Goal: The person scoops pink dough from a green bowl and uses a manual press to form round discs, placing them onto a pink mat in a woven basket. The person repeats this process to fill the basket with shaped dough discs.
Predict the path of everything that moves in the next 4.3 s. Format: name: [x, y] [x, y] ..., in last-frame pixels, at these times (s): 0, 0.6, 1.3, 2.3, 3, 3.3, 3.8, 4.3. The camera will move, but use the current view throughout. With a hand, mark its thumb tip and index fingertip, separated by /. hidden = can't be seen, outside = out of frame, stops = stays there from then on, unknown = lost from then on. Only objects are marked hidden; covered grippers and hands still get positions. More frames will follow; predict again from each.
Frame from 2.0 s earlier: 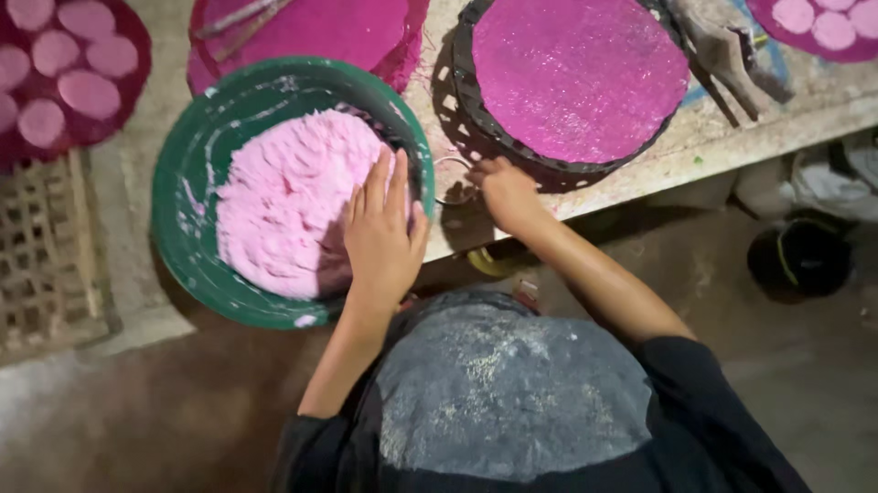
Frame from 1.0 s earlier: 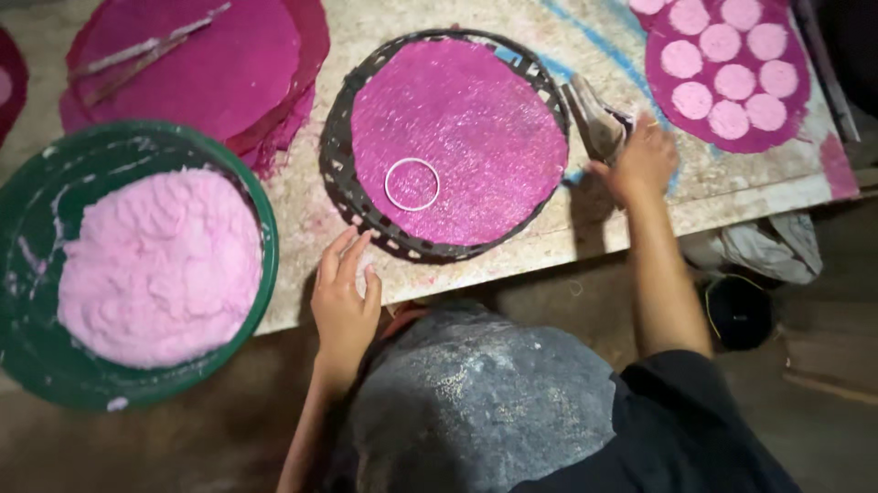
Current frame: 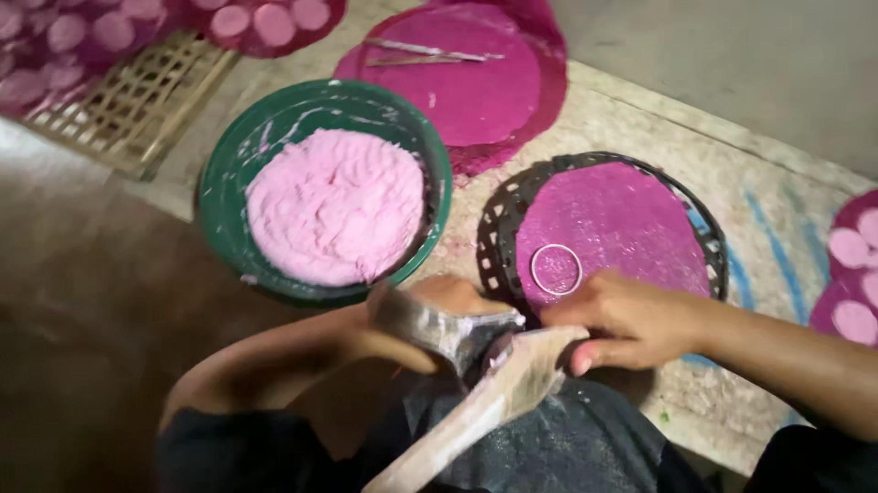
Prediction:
wooden dough press with brass nozzle: [494, 356] [372, 254] [272, 250] [197, 190] [174, 192] [277, 199] [357, 203] [320, 160]
flat wooden spatula stick: [425, 51] [425, 51] [428, 52] [339, 145] [362, 240] [406, 187] [404, 211] [410, 218]
left hand: [486, 363]/[512, 336] [344, 291]/[368, 274] [315, 267]/[307, 255] [241, 213]/[221, 197] [219, 198]/[193, 188] [323, 212]/[278, 169] [374, 208]/[383, 191] [362, 182]/[325, 132]
right hand: [576, 371]/[573, 345] [489, 157]/[490, 145] [369, 20]/[378, 36] [351, 153]/[333, 139] [371, 247]/[346, 237] [430, 197]/[410, 198] [425, 226]/[404, 211] [447, 248]/[435, 220]

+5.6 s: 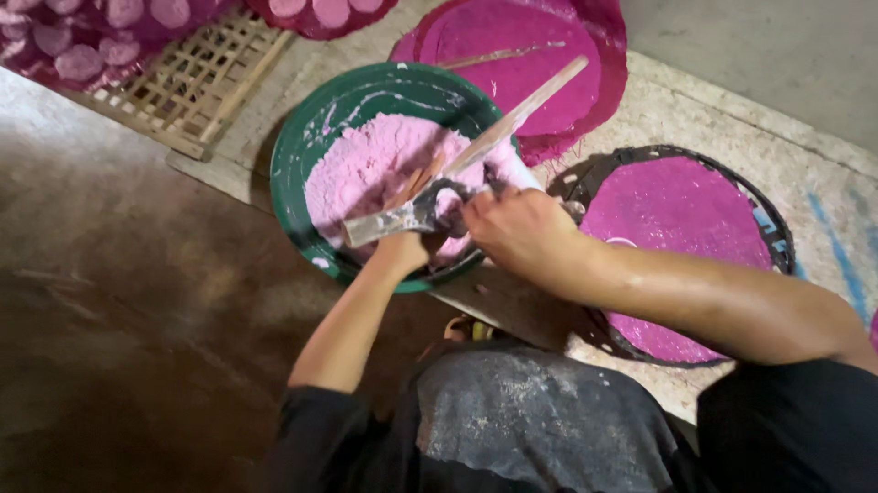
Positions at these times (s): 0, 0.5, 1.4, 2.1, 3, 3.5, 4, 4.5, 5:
wooden dough press with brass nozzle: [446, 192] [381, 152] [598, 288] [700, 299] [680, 324] [671, 293] [631, 281] [641, 267] [635, 278]
flat wooden spatula stick: [473, 196] [442, 200] [395, 182] stops
left hand: [456, 208]/[444, 153] [408, 161]/[344, 121] [557, 261]/[576, 260] [659, 310]/[678, 278] [584, 215]/[674, 187] [581, 213]/[609, 189] [536, 195]/[554, 191] [558, 180]/[579, 180] [560, 189]/[576, 190]
right hand: [486, 221]/[480, 207] [479, 233]/[470, 205] [711, 304]/[776, 222] [740, 397]/[697, 319] [746, 369]/[655, 367] [744, 320]/[691, 352] [685, 302]/[654, 352] [690, 295]/[677, 312] [684, 299]/[666, 338]

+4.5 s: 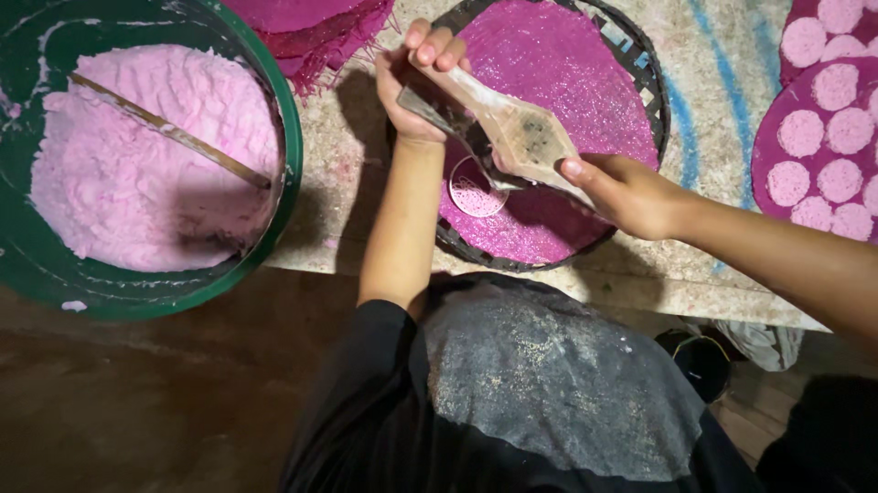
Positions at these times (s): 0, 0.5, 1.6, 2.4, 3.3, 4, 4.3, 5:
white ring mold: [477, 186] [477, 186] [482, 189] [500, 137] stops
wooden dough press with brass nozzle: [513, 142] [512, 155] [643, 136] [694, 155] [564, 150] [510, 126] [527, 107] [519, 108]
black woven basket lined with a pink mat: [538, 130] [538, 130] [538, 130] [534, 123] [544, 107] stops
left hand: [385, 57]/[411, 48] [395, 66]/[414, 63] [472, 222]/[475, 135] [402, 163]/[406, 115] [422, 71]/[503, 45] [365, 38]/[403, 60] [396, 24]/[426, 44] [391, 25]/[418, 44]
right hand: [567, 162]/[568, 176] [567, 164]/[563, 205] [697, 208]/[616, 183] [740, 236]/[654, 201] [635, 184]/[579, 209] [558, 131]/[568, 183] [569, 115]/[586, 150] [560, 113]/[570, 142]

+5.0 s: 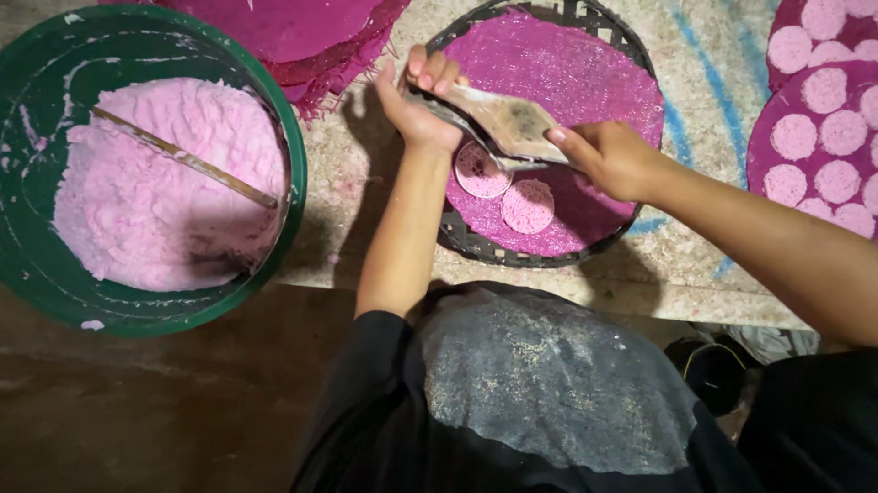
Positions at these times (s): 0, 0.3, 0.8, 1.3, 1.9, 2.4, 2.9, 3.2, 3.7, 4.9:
white ring mold: [483, 168] [483, 168] [483, 168] [493, 139] [469, 85] stops
wooden dough press with brass nozzle: [512, 130] [503, 132] [566, 114] [654, 133] [506, 312] [297, 281] [86, 195] [72, 236] [59, 235] [175, 120]
flat wooden spatula stick: [184, 157] [184, 157] [184, 157] [184, 157] [184, 157] [184, 157] [184, 157] [186, 125] [130, 167] [121, 115]
left hand: [385, 58]/[412, 75] [379, 52]/[408, 71] [470, 176]/[447, 107] [487, 175]/[467, 87] [494, 313]/[526, 274] [190, 316]/[226, 272] [167, 236]/[166, 212] [129, 249]/[143, 253] [107, 236]/[133, 247] [221, 119]/[167, 73]
right hand: [551, 134]/[563, 161] [545, 135]/[560, 170] [618, 164]/[574, 175] [686, 195]/[624, 180] [565, 291]/[575, 220] [455, 308]/[463, 276] [245, 117]/[204, 75] [251, 120]/[250, 110] [165, 170]/[179, 174] [215, 131]/[199, 113]

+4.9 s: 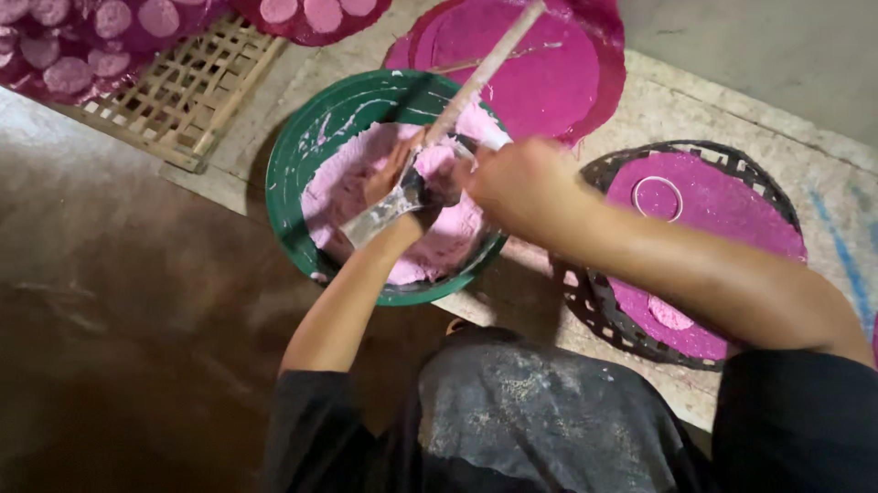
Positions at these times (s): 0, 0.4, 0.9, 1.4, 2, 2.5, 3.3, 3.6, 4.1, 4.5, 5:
white ring mold: [657, 200] [657, 200] [657, 200] [657, 200] [657, 200] [657, 200] [657, 200] [657, 200] [620, 253] [629, 267] [627, 266]
wooden dough press with brass nozzle: [423, 164] [425, 192] [389, 164] [407, 155] [467, 166] [675, 331] [774, 326] [811, 332] [801, 324] [763, 311] [702, 279]
flat wooden spatula stick: [460, 151] [487, 196] [460, 158] [475, 169] [434, 179] [401, 187] stops
black woven basket lined with a pink mat: [693, 253] [693, 253] [693, 253] [693, 253] [693, 253] [693, 253] [674, 254] [681, 252] [702, 248] stops
left hand: [454, 173]/[435, 133] [431, 200]/[436, 166] [418, 173]/[399, 131] [419, 165]/[375, 102] [457, 222]/[473, 216] [645, 341]/[663, 310] [592, 181]/[587, 156] [562, 245]/[549, 216] [596, 277]/[598, 274] [626, 282]/[630, 262] [613, 173]/[653, 170]
right hand: [492, 179]/[484, 165] [559, 210]/[553, 198] [525, 205]/[502, 159] [501, 201]/[491, 169] [562, 152]/[543, 96] [752, 386]/[817, 345] [780, 420]/[738, 357] [795, 420]/[759, 361] [782, 406]/[776, 374] [762, 389]/[731, 339] [757, 305]/[708, 343]

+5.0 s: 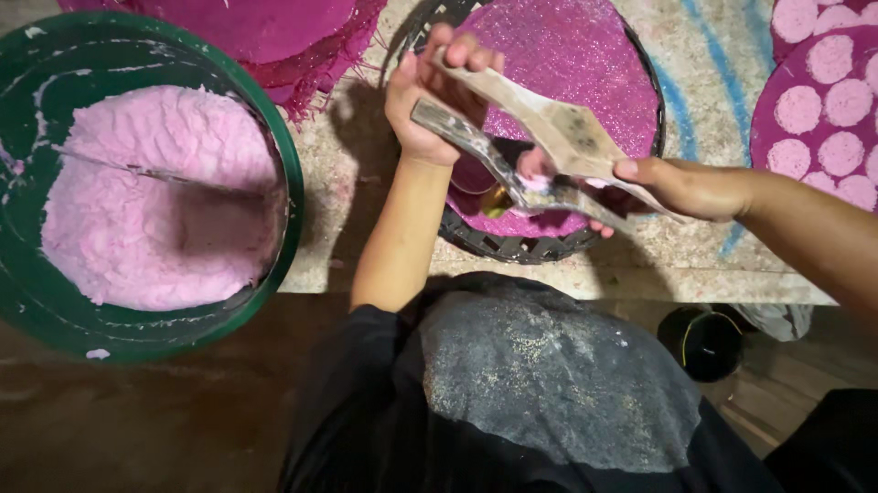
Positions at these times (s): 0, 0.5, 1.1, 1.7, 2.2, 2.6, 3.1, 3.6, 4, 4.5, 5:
white ring mold: [472, 167] [472, 167] [472, 167] [472, 167] [472, 167] [478, 158] [482, 148] [459, 97] [459, 104] stops
wooden dough press with brass nozzle: [551, 153] [494, 142] [481, 125] [498, 124] [555, 122] [645, 129] [670, 137] [643, 111] [515, 101] [462, 76] [460, 53]
left hand: [401, 57]/[447, 34] [354, 60]/[376, 68] [346, 23]/[370, 40] [366, 21]/[393, 29] [451, 108]/[447, 67] [476, 196]/[474, 112] [480, 182]/[474, 99] [437, 104]/[454, 58] outside [313, 10]/[356, 28] outside
right hand: [617, 161]/[588, 207] [551, 153]/[568, 214] [529, 146]/[541, 173] [546, 138]/[551, 178] [621, 190]/[565, 162] [683, 200]/[615, 171] [702, 211]/[635, 178] [679, 176]/[607, 169] [570, 106]/[557, 164] [511, 80]/[538, 129] [506, 62]/[524, 87]

